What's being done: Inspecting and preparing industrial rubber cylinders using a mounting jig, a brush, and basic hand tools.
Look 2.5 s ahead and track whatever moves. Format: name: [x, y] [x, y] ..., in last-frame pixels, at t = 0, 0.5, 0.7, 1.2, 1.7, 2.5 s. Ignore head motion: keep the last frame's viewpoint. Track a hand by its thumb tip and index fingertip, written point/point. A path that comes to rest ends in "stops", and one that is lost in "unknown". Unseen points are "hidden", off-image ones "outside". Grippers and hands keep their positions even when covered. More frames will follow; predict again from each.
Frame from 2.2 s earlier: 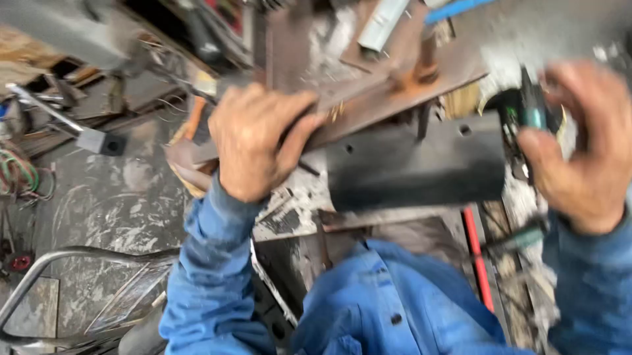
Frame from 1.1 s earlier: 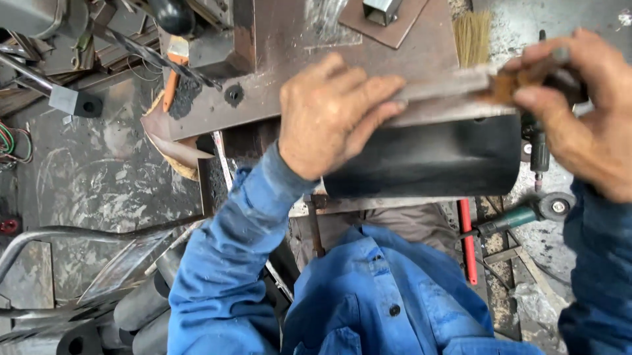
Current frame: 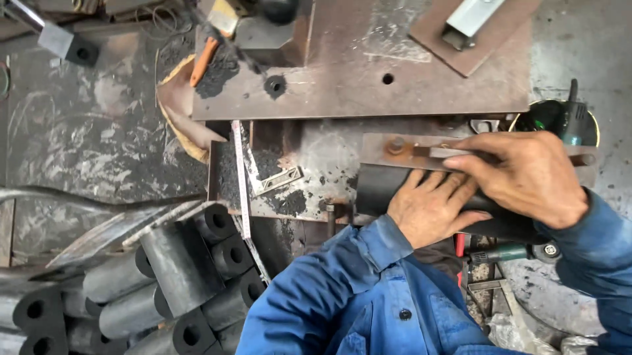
rusty metal pin gauge with handle: [464, 155] [483, 152] [375, 220] outside [150, 251] [147, 221]
black rubber cylinder with drilled holes: [459, 202] [471, 195] [453, 194] hidden hidden [268, 202]
left hand: [484, 215]/[476, 177] [485, 218]/[480, 173] [466, 225]/[463, 185] outside/[195, 327] [187, 265]/[194, 256] [198, 251]/[200, 251]
right hand: [457, 164]/[464, 146] [508, 173]/[515, 151] unknown

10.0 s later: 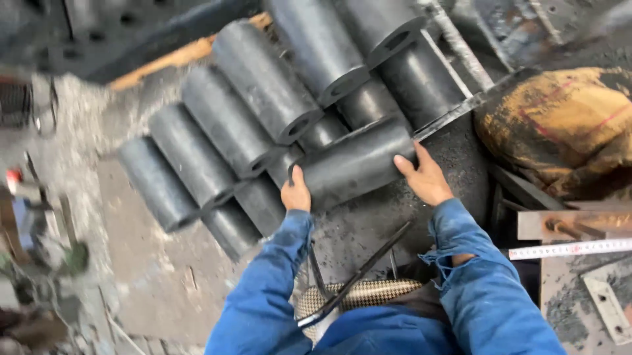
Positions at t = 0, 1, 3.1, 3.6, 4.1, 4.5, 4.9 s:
black rubber cylinder: [354, 163] [455, 234] hidden hidden hidden outside outside
left hand: [299, 163]/[301, 175] [348, 147]/[365, 146] outside outside outside outside outside
right hand: [398, 157]/[417, 138] outside/[579, 349] unknown

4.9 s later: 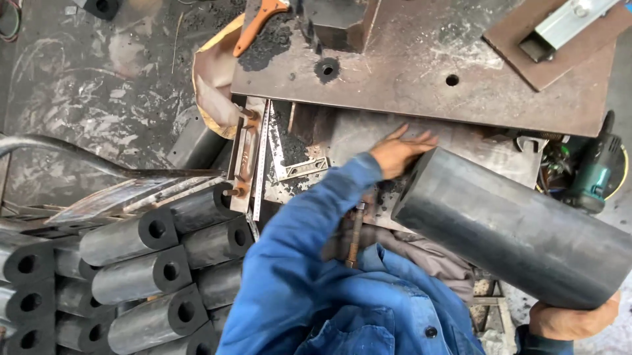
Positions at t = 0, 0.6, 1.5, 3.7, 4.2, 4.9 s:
black rubber cylinder: [513, 229] [498, 218] [356, 150] [353, 110] [337, 128] [337, 128]
silver square-tube spacer block: hidden hidden hidden [534, 181] [393, 182] [334, 173]
left hand: [409, 163]/[435, 148] [409, 180]/[407, 172] [263, 131]/[257, 115] [333, 96]/[329, 75] [271, 182]/[278, 176] [264, 175]/[266, 168]
right hand: [593, 293]/[596, 272] [563, 299]/[564, 261] [450, 148]/[443, 121] [525, 234]/[605, 177] [378, 211]/[373, 165] [367, 205]/[386, 184]

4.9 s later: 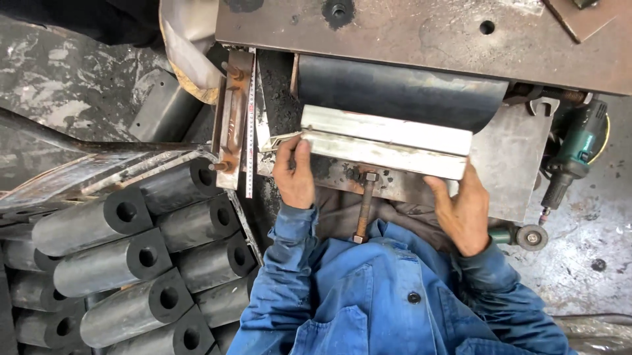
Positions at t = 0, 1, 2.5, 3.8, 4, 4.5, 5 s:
left hand: [307, 145]/[306, 137] [323, 124]/[290, 104] [303, 123]/[287, 110] [366, 237]/[368, 238] [372, 241]/[356, 236] [363, 242]/[364, 243] [377, 243]/[354, 238]

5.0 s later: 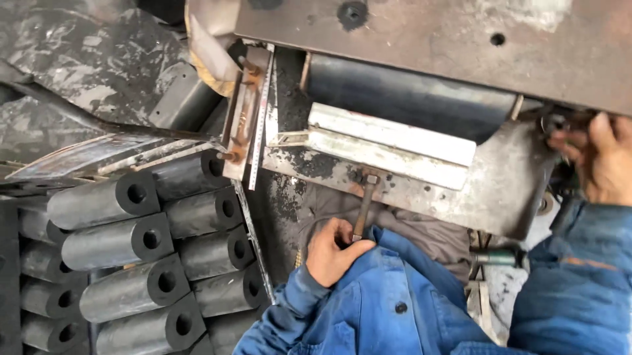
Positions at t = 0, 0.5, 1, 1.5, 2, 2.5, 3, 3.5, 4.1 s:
open-end wrench: [553, 121] [553, 121] [553, 121] [553, 121] [583, 153] outside outside [519, 273] [437, 287]
long rusty clamp bolt: [364, 207] [361, 213] [367, 201] [365, 203] [375, 209] [375, 205] [376, 208] [377, 204] [384, 201]
left hand: [370, 244]/[347, 237] [367, 246]/[351, 240] [365, 237]/[365, 230] [359, 226]/[370, 243] [378, 238]/[378, 250] [378, 229]/[370, 248] [382, 232]/[380, 247] [381, 222]/[376, 245] [390, 231]/[381, 238]
right hand: [603, 120]/[582, 126] [600, 125]/[573, 132] [586, 132]/[590, 141] [577, 133]/[578, 127] [559, 166]/[573, 166] outside outside [572, 237]/[555, 230] [512, 245]/[474, 249]

